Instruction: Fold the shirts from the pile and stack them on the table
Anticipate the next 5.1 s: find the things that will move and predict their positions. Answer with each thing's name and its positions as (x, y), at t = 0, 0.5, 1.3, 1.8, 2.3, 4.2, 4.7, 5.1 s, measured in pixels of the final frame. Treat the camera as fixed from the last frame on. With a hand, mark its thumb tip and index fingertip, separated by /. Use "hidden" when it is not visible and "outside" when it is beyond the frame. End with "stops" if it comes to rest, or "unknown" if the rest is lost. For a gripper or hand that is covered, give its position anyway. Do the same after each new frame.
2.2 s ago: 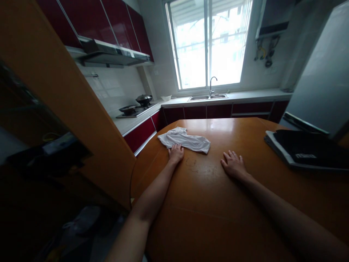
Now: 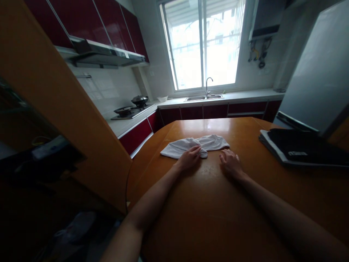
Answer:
white T-shirt: (195, 145) (197, 147) (210, 152) (211, 155) (206, 171) (215, 110) (206, 120) (203, 162)
left hand: (200, 155)/(204, 149) (213, 174)/(218, 172) (212, 170)/(220, 166) (193, 147)/(197, 144) (191, 166)/(203, 163) (186, 91)/(184, 93) (175, 127)/(175, 128) (166, 171)/(167, 171)
right hand: (221, 155)/(220, 151) (212, 160)/(207, 154) (215, 155)/(214, 150) (209, 169)/(202, 169) (217, 170)/(211, 164) (246, 82)/(245, 81) (240, 119)/(236, 122) (235, 171)/(232, 172)

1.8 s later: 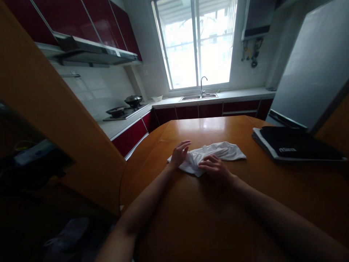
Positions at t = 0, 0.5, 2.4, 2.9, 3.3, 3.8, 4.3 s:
white T-shirt: (206, 154) (201, 171) (209, 109) (200, 120) (198, 162) (201, 173) (201, 176)
left hand: (188, 148)/(192, 144) (187, 166)/(199, 163) (180, 91)/(178, 93) (170, 127)/(170, 129) (161, 173)/(162, 173) (180, 163)/(180, 155) (182, 137)/(181, 136)
right hand: (204, 169)/(197, 169) (212, 169)/(205, 164) (238, 82)/(237, 81) (233, 118)/(230, 121) (229, 170)/(227, 170) (226, 171)/(224, 162) (212, 135)/(215, 133)

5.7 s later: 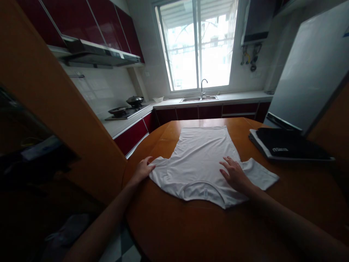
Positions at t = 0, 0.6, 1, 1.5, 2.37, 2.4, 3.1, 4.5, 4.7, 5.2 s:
white T-shirt: (201, 160) (203, 160) (205, 159) (205, 161) (205, 161) (206, 161) (206, 157) (203, 165) (204, 165) (205, 168)
left hand: (154, 165)/(152, 158) (179, 180)/(184, 167) (182, 199)/(185, 201) (177, 182)/(181, 181) (186, 181)/(188, 168) (186, 179)/(188, 166) (202, 172)/(203, 162) (184, 142)/(183, 140) (186, 134)/(185, 132) (190, 135)/(187, 131)
right hand: (221, 170)/(219, 163) (215, 192)/(208, 176) (225, 208)/(223, 208) (230, 198)/(223, 197) (245, 175)/(250, 165) (244, 173)/(249, 163) (216, 174)/(219, 163) (218, 163)/(217, 156) (218, 150)/(219, 145) (220, 130)/(222, 128)

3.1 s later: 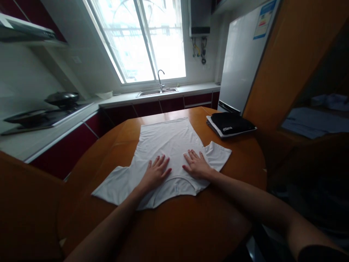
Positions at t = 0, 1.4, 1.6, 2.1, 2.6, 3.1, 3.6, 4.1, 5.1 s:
white T-shirt: (170, 153) (170, 161) (171, 161) (174, 163) (174, 162) (171, 156) (171, 158) (170, 160) (172, 165)
left hand: (169, 168)/(169, 158) (146, 143)/(145, 141) (147, 134)/(146, 131) (153, 133)/(149, 130) (154, 128)/(151, 126) (168, 156)/(168, 147) (170, 159)/(168, 148) (166, 188)/(166, 170) (116, 192)/(115, 184)
right hand: (182, 166)/(184, 155) (183, 155)/(182, 148) (182, 142)/(182, 137) (182, 123)/(184, 120) (180, 122)/(181, 119) (176, 152)/(173, 144) (183, 160)/(181, 151) (192, 183)/(187, 170) (194, 172)/(191, 161)

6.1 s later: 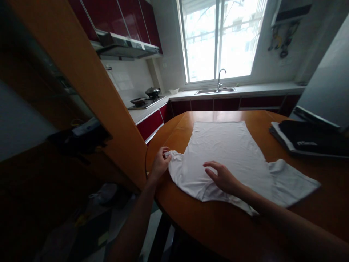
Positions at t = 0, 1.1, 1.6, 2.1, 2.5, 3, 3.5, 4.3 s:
left hand: (171, 155)/(170, 150) (191, 153)/(188, 154) (190, 149)/(189, 151) (195, 151)/(195, 150) (197, 157)/(199, 152) (198, 160)/(200, 152) (195, 174)/(199, 163) (191, 162)/(190, 152)
right hand: (206, 170)/(202, 168) (201, 162)/(199, 166) (203, 170)/(200, 168) (197, 178)/(196, 172) (196, 179)/(195, 172) (187, 198)/(183, 181) (202, 169)/(196, 172) (294, 158)/(284, 158)

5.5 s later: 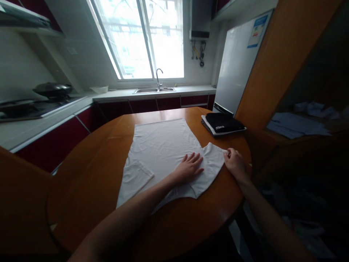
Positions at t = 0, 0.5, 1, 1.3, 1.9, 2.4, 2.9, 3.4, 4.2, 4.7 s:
left hand: (204, 170)/(204, 159) (204, 170)/(204, 159) (203, 170)/(204, 159) (199, 157)/(200, 152) (191, 157)/(195, 152) (189, 159)/(192, 157) (184, 153)/(187, 148) (188, 155)/(192, 151) (199, 166)/(201, 157) (198, 164)/(200, 155)
right hand: (227, 153)/(228, 151) (227, 154)/(228, 150) (227, 155)/(227, 153) (219, 149)/(217, 143) (200, 140)/(198, 143) (202, 139)/(199, 142) (193, 149)/(195, 150) (199, 142)/(197, 143) (201, 146)/(200, 140) (198, 148)/(198, 142)

